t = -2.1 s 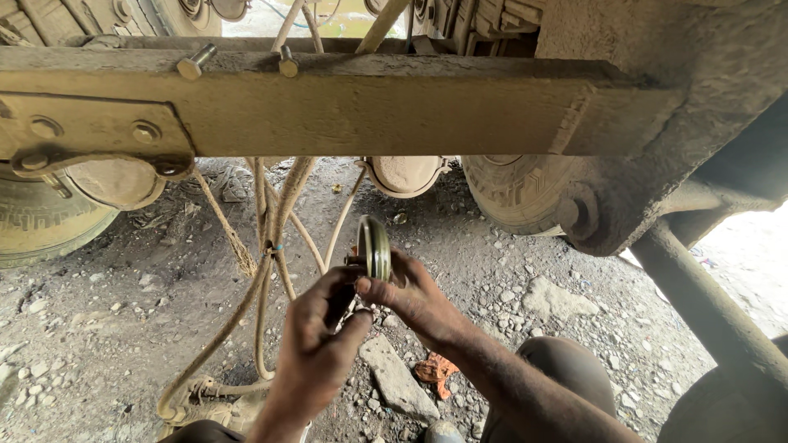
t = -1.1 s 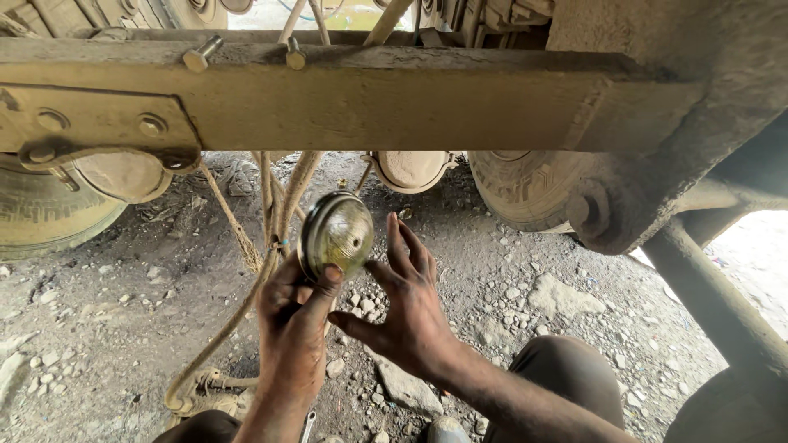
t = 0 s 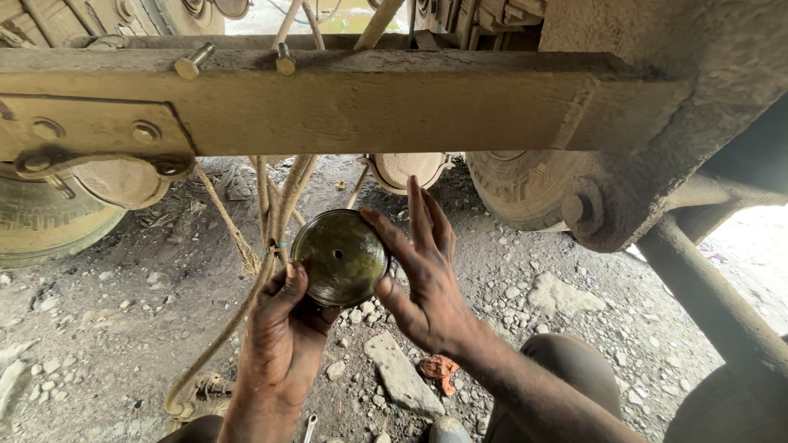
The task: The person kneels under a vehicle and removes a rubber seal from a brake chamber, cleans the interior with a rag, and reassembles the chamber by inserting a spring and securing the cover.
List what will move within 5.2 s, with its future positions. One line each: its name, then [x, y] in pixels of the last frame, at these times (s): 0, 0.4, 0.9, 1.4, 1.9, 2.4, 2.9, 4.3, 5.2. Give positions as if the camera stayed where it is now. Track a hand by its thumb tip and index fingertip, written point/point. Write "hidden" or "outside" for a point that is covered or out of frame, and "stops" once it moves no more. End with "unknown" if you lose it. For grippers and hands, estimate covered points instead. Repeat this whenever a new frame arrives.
round greasy metal piston disc: [339, 256] [318, 252] [327, 253] [334, 259] [366, 274] [378, 289] [367, 289] [360, 273] [333, 273]
left hand: [299, 276]/[314, 262] [272, 268]/[291, 254] [286, 270]/[303, 246] [310, 279]/[325, 266] [316, 290]/[344, 267] [382, 319]/[382, 272] [360, 304]/[375, 287] [352, 280]/[356, 272] [325, 296]/[320, 261]
right hand: [381, 289]/[376, 214] [358, 334]/[354, 255] [363, 330]/[363, 244] [358, 341]/[360, 253] [395, 300]/[366, 240] [401, 303]/[355, 261] [393, 339]/[343, 302] [407, 255]/[354, 280] [404, 308]/[417, 227]

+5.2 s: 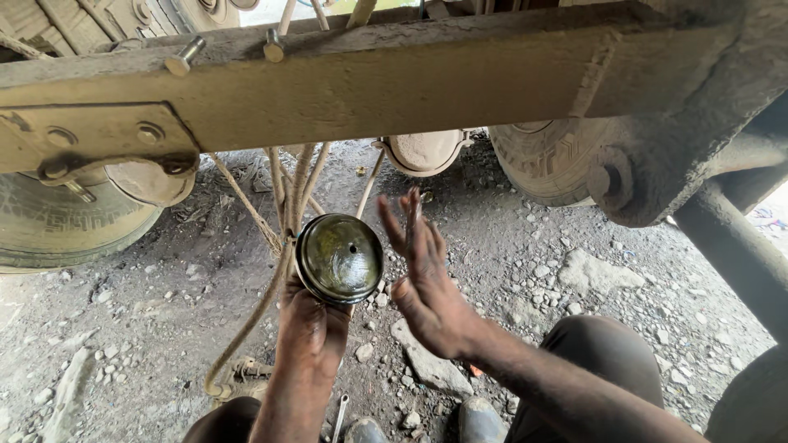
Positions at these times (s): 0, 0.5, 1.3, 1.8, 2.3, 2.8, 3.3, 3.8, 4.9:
round greasy metal piston disc: [339, 257] [355, 265] [333, 259] [344, 251] [356, 253] [350, 257] [245, 268] [223, 270] [399, 316]
left hand: [331, 280]/[327, 247] [349, 272]/[362, 262] [316, 284]/[341, 252] [352, 297]/[355, 276] [350, 256]/[357, 253] [344, 252]/[342, 239] [237, 282]/[237, 266] [211, 280]/[206, 264] [371, 316]/[351, 278]
right hand: [404, 288]/[414, 206] [378, 340]/[382, 223] [378, 338]/[398, 226] [429, 301]/[430, 190] [411, 307]/[416, 193] [420, 299]/[396, 203] [398, 254]/[394, 256] [364, 317]/[369, 320] [409, 318]/[400, 266]

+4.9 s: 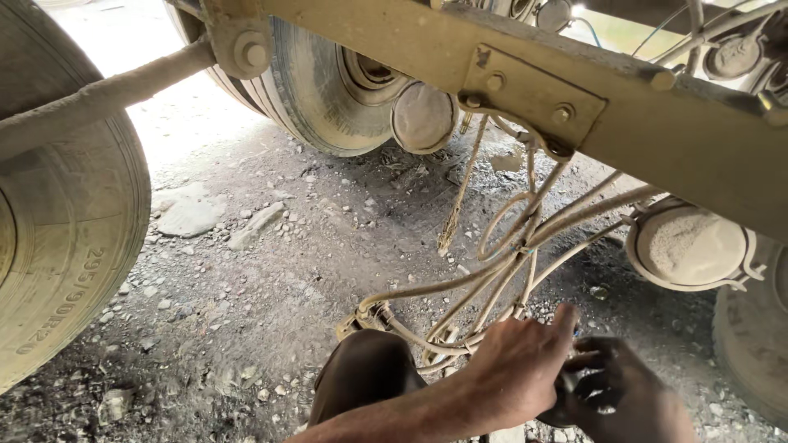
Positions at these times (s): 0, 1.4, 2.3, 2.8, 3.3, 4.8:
round greasy metal piston disc: [563, 391] [575, 356] [585, 353] [587, 355] [594, 369] [531, 387]
flanged metal chamber cover with hose: [457, 340] [457, 340] [457, 340] [419, 272] hidden [450, 409]
left hand: [549, 372]/[559, 327] [430, 293]/[441, 285] [427, 301]/[432, 286] [401, 256]/[402, 257] [354, 218]/[358, 208] [413, 281]/[417, 316]
right hand: [560, 399]/[578, 348] [589, 362]/[595, 355] [599, 362]/[602, 353] [603, 365]/[603, 355] [606, 371]/[609, 361] [544, 403]/[546, 392]

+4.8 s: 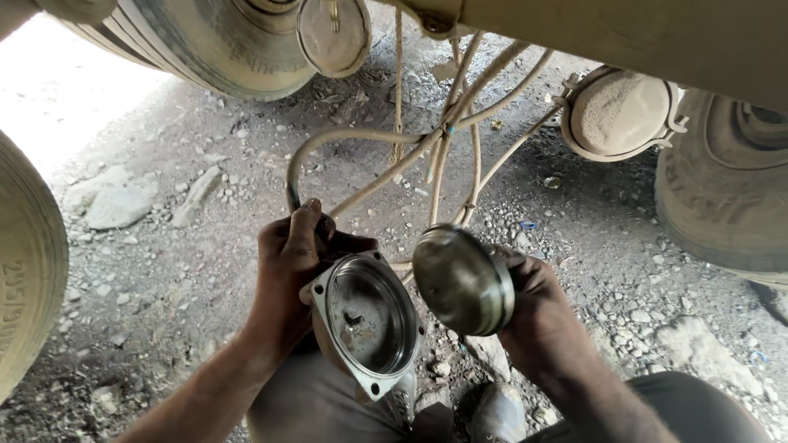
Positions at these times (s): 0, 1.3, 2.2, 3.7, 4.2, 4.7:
round greasy metal piston disc: [462, 279] [396, 320] [417, 340] [439, 370] [440, 371] [445, 349]
flanged metal chamber cover with hose: [363, 320] [377, 335] [403, 350] [429, 371] [436, 367] [457, 345]
left hand: [314, 201]/[329, 238] [329, 208]/[348, 246] [341, 243]/[361, 273] [385, 269]/[396, 297] [389, 282]/[401, 292] [368, 266]/[389, 286]
right hand: [477, 291]/[475, 280] [413, 322]/[410, 305] [419, 309]/[410, 286] [443, 260]/[411, 288] [447, 262]/[413, 297] [467, 246]/[432, 255]

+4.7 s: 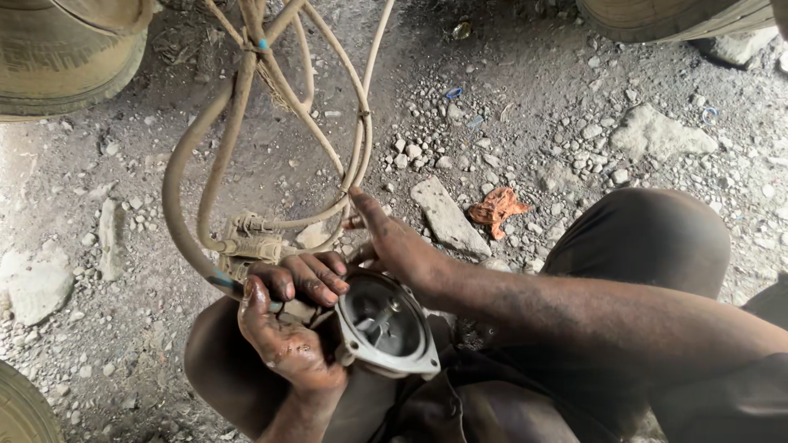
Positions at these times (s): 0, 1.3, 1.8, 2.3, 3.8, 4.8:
flanged metal chamber cover with hose: [376, 325] [99, 284] [170, 270] [268, 250] stops
orange rag: [496, 209] [496, 209] [496, 209] [446, 195] [426, 93] [411, 125]
left hand: [251, 282]/[290, 288] [200, 200]/[204, 203] unknown
right hand: [367, 188]/[352, 204] [412, 139]/[425, 143] [487, 141]/[502, 134] [478, 187]/[493, 180] outside [499, 18]/[509, 45]

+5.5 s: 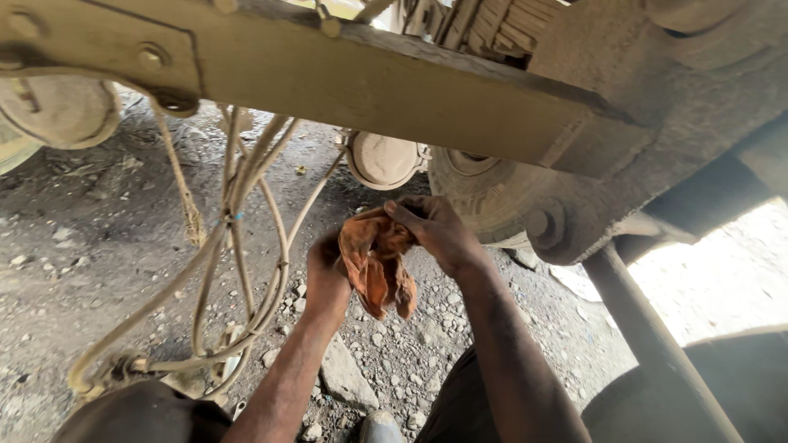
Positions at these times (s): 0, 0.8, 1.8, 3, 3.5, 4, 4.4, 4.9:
orange rag: [377, 261] [351, 247] [349, 246] [344, 237] [330, 241] [374, 221] [339, 225] [356, 276]
left hand: [359, 243]/[364, 233] [352, 230]/[353, 216] [331, 226]/[346, 214] [343, 247]/[349, 228] [320, 229]/[332, 222] [387, 264]/[391, 258] [355, 225]/[342, 196] [296, 207]/[296, 197]
right hand: [391, 207]/[386, 224] [360, 247]/[351, 235] [424, 198]/[352, 203] [359, 224]/[389, 190] [358, 242]/[347, 222] [392, 201]/[370, 198] [365, 224]/[348, 216] [345, 288]/[333, 280]

